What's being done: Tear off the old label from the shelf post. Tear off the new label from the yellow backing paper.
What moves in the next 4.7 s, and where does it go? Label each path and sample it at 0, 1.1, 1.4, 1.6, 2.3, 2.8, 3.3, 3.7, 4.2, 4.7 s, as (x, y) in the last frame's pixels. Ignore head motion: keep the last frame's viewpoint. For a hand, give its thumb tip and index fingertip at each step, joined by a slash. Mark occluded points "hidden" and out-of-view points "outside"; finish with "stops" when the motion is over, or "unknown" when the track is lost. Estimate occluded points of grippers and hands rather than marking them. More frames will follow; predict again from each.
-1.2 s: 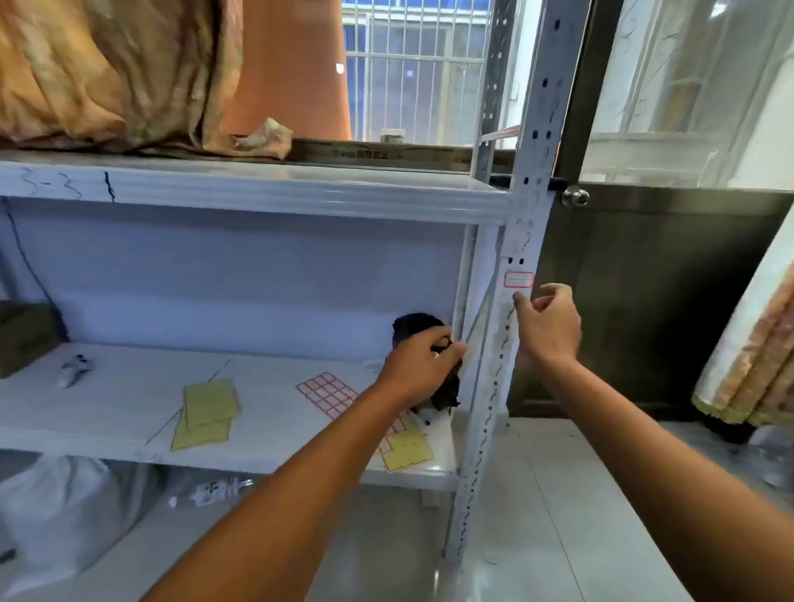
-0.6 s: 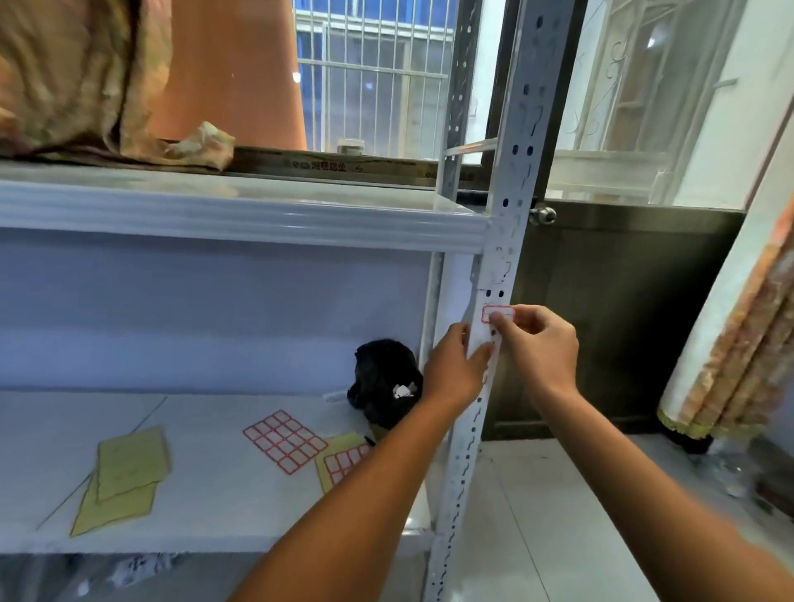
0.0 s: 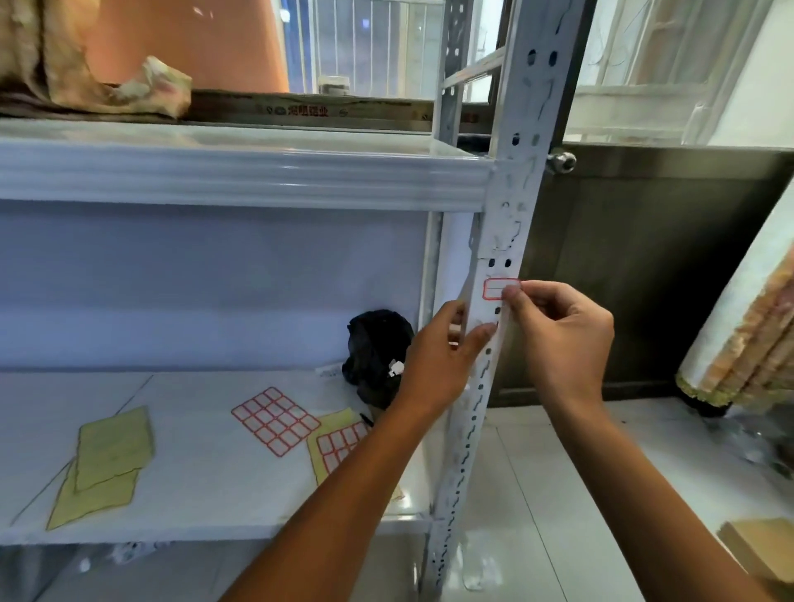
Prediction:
red-bordered white label: (500, 289) (477, 293) (460, 337) (439, 382) (384, 393) (392, 365) (409, 359) stops
yellow backing sheet partly covered with labels: (346, 452) (346, 452) (346, 452) (346, 452) (346, 452) (346, 452) (346, 452) (352, 457) (360, 454) (372, 435)
left hand: (492, 317)/(479, 302) (486, 318)/(478, 303) (473, 334)/(468, 319) (406, 382)/(417, 372) (357, 415)/(358, 407) (345, 421)/(359, 413) (326, 420)/(341, 413) (319, 422)/(333, 418) (326, 433)/(334, 429) (375, 431)/(370, 413)
right hand: (514, 287)/(515, 281) (490, 303)/(494, 294) (471, 347)/(472, 337) (445, 393)/(452, 381) (387, 397)/(391, 394) (400, 357)/(401, 356) (386, 432)/(386, 425) (338, 480)/(381, 456) (359, 471)/(371, 459) (377, 433)/(378, 417)

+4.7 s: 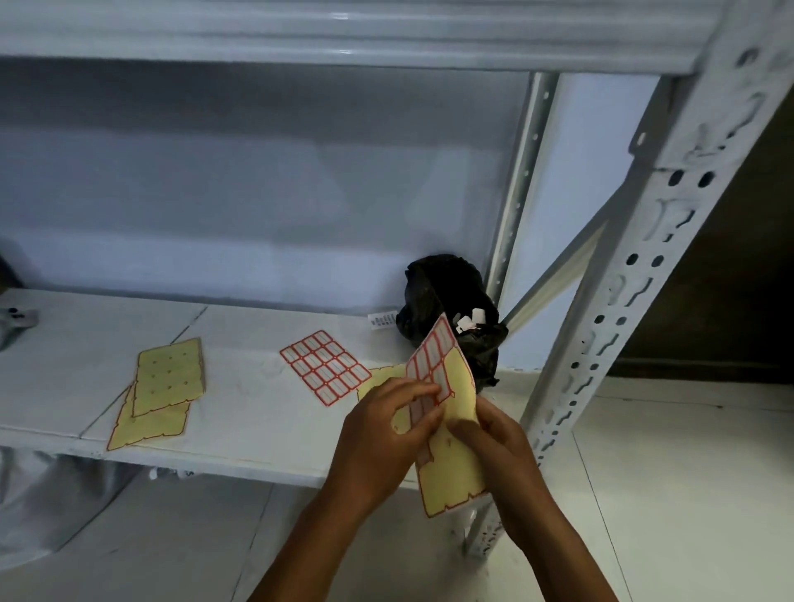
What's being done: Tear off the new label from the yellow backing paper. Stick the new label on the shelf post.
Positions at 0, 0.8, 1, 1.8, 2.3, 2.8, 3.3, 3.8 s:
yellow backing sheet partly covered with labels: (445, 420) (435, 477) (429, 467) (425, 432) stops
red-bordered white label: (423, 403) (409, 416) (397, 406) (441, 398) (615, 381) (727, 218) (702, 214) (694, 211)
left hand: (441, 405)/(436, 381) (412, 405)/(411, 415) (389, 392)/(391, 397) (436, 398)/(439, 391) (599, 383)/(593, 344) (708, 197)/(665, 201) (687, 190)/(649, 193) (666, 196)/(622, 191)
right hand: (444, 409)/(444, 387) (452, 441)/(439, 438) (450, 441)/(441, 438) (451, 368)/(419, 393) (634, 385)/(623, 368) (724, 208)/(724, 195) (704, 204)/(709, 199) (709, 209)/(694, 207)

